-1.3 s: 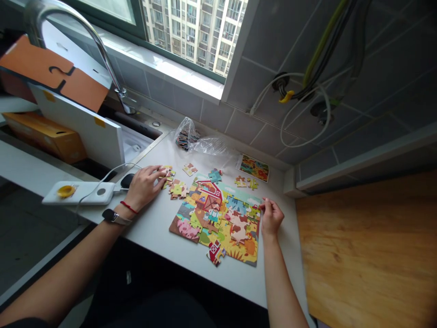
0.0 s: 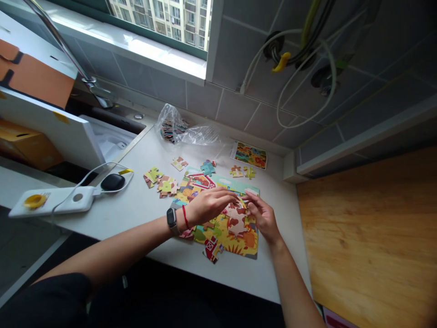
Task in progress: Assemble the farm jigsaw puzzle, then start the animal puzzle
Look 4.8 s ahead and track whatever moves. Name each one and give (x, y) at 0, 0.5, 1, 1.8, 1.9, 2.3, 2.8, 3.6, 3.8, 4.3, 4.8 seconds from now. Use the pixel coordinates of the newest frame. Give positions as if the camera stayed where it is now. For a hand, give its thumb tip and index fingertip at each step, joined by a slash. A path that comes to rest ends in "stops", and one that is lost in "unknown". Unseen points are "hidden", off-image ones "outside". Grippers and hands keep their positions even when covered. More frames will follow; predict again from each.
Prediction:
cow-pattern puzzle piece: (245, 201) (251, 219) stops
green puzzle piece with small markings: (154, 174) (154, 174) (154, 174) (154, 174) (154, 174) (154, 174) (154, 174) (153, 176) (152, 176) (196, 201) (231, 201)
left hand: (231, 202)/(239, 204) (234, 215)/(236, 215) (235, 219)/(236, 218) (236, 219)/(236, 218) (235, 218)/(236, 218) (236, 222)/(237, 220) (171, 233)/(183, 208) (148, 179)/(164, 169) (152, 186)/(162, 170) (200, 214)/(210, 196) (234, 216)/(237, 204)
right hand: (249, 202)/(245, 194) (254, 212)/(253, 212) (252, 209)/(256, 215) (251, 208)/(259, 216) (255, 205)/(263, 215) (275, 197)/(277, 212) (270, 198)/(272, 210) (269, 200)/(269, 210) stops

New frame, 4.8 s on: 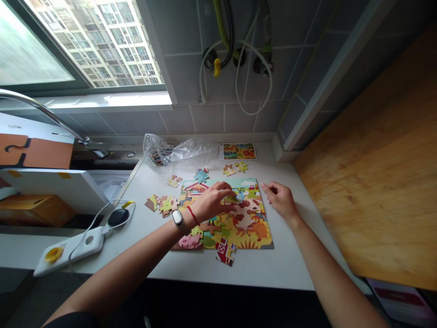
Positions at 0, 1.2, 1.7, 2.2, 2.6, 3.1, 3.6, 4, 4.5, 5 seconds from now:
green puzzle piece with small markings: (229, 197) (238, 192) stops
brown and green edge puzzle piece: (152, 203) (152, 203) (152, 203) (152, 203) (152, 203) (153, 199) (150, 199) (158, 192) (219, 204) (234, 202)
left hand: (236, 210)/(236, 198) (244, 207)/(246, 198) (236, 203)/(240, 192) (174, 185)/(171, 176) (163, 214)/(165, 192) (155, 203)/(157, 192) (156, 205)/(148, 196) (160, 189)/(153, 191) (219, 197)/(215, 200) (230, 196)/(229, 196)
right hand: (261, 184)/(269, 196) (261, 184)/(268, 196) (261, 184)/(268, 196) (261, 185)/(268, 197) (260, 184)/(268, 197) (260, 185)/(268, 197) (260, 185)/(268, 197) (260, 185)/(267, 197) (260, 185)/(268, 197) (243, 206)/(241, 191)

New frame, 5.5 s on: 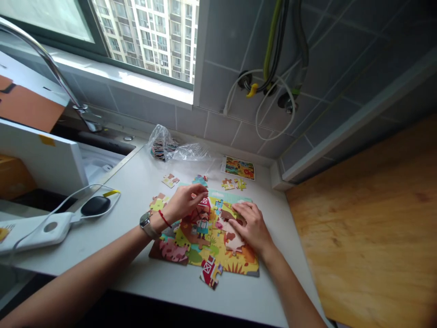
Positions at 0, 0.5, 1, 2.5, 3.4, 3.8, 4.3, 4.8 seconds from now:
brown and green edge puzzle piece: (236, 216) (228, 211) (219, 212) (218, 225) (211, 237) (209, 240) (210, 240) (214, 242)
left hand: (206, 194)/(206, 196) (190, 196)/(191, 198) (193, 202)/(194, 206) (189, 194)/(190, 197) (190, 195)/(192, 198) stops
right hand: (231, 219)/(230, 207) (223, 212)/(230, 200) (218, 216)/(225, 204) (214, 231)/(224, 222) (214, 232)/(226, 230) (213, 232)/(223, 237) (215, 230)/(223, 232) (223, 246)/(224, 228)

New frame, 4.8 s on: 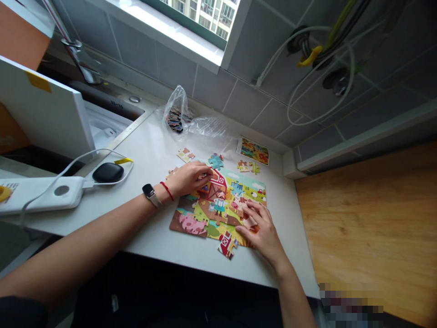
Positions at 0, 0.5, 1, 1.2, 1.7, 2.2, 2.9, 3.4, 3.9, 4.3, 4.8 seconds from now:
brown and green edge puzzle piece: (235, 220) (238, 219) (252, 218) (247, 222) (240, 214) (234, 212) (248, 190) (262, 180) (253, 183) stops
right hand: (239, 224)/(240, 208) (242, 223)/(245, 209) (257, 208)/(257, 193) (243, 210)/(239, 197) (236, 206)/(235, 199) (239, 211)/(237, 198) (252, 187)/(255, 181) (267, 181)/(271, 178) (256, 185)/(258, 177) stops

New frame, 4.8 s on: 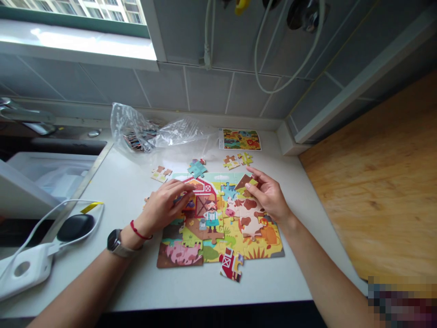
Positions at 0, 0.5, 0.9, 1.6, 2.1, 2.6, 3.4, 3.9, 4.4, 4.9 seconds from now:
brown and green edge puzzle piece: (246, 183) (237, 189) (258, 173) (262, 172) (254, 175) (250, 178) (255, 187) (262, 184) (256, 197) hidden
lime-green puzzle piece with pink spot: hidden hidden hidden (154, 208) (154, 208) (154, 208) (157, 210) (154, 214) (222, 214) (228, 204)
left hand: (191, 194)/(195, 192) (191, 194)/(195, 193) (191, 194)/(194, 193) (153, 170)/(156, 167) (150, 166)/(153, 164) (156, 170)/(159, 165) (153, 222)/(158, 207) (149, 221)/(154, 211) (222, 218)/(227, 209) (228, 213)/(231, 194)
right hand: (244, 184)/(246, 173) (239, 185)/(245, 184) (265, 169)/(271, 172) (259, 173)/(267, 165) (253, 177)/(261, 172) (252, 176)/(255, 167) (244, 183)/(249, 190) (249, 183)/(250, 185) (252, 207)/(247, 199) (238, 219)/(234, 197)

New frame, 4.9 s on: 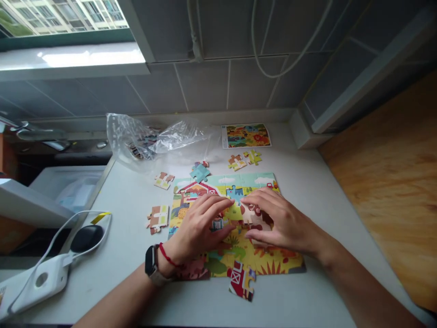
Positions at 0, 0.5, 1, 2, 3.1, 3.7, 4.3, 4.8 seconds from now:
lime-green puzzle piece with pink spot: (233, 212) (234, 218) (232, 233) stops
yellow-green puzzle piece: (253, 158) (253, 158) (253, 158) (253, 158) (253, 158) (254, 155) (237, 190) (233, 200)
left hand: (233, 223)/(235, 202) (233, 231)/(234, 207) (223, 213)/(229, 210) (230, 224)/(234, 210) (224, 216)/(230, 213) (218, 209)/(225, 201) (212, 202)/(221, 198) (221, 208)/(223, 208)
right hand: (246, 229)/(239, 203) (245, 236)/(243, 213) (247, 256)/(240, 225) (248, 218)/(247, 199) (260, 184)/(258, 179) (253, 167)/(249, 152) (236, 190)/(235, 176) (236, 213)/(233, 196)

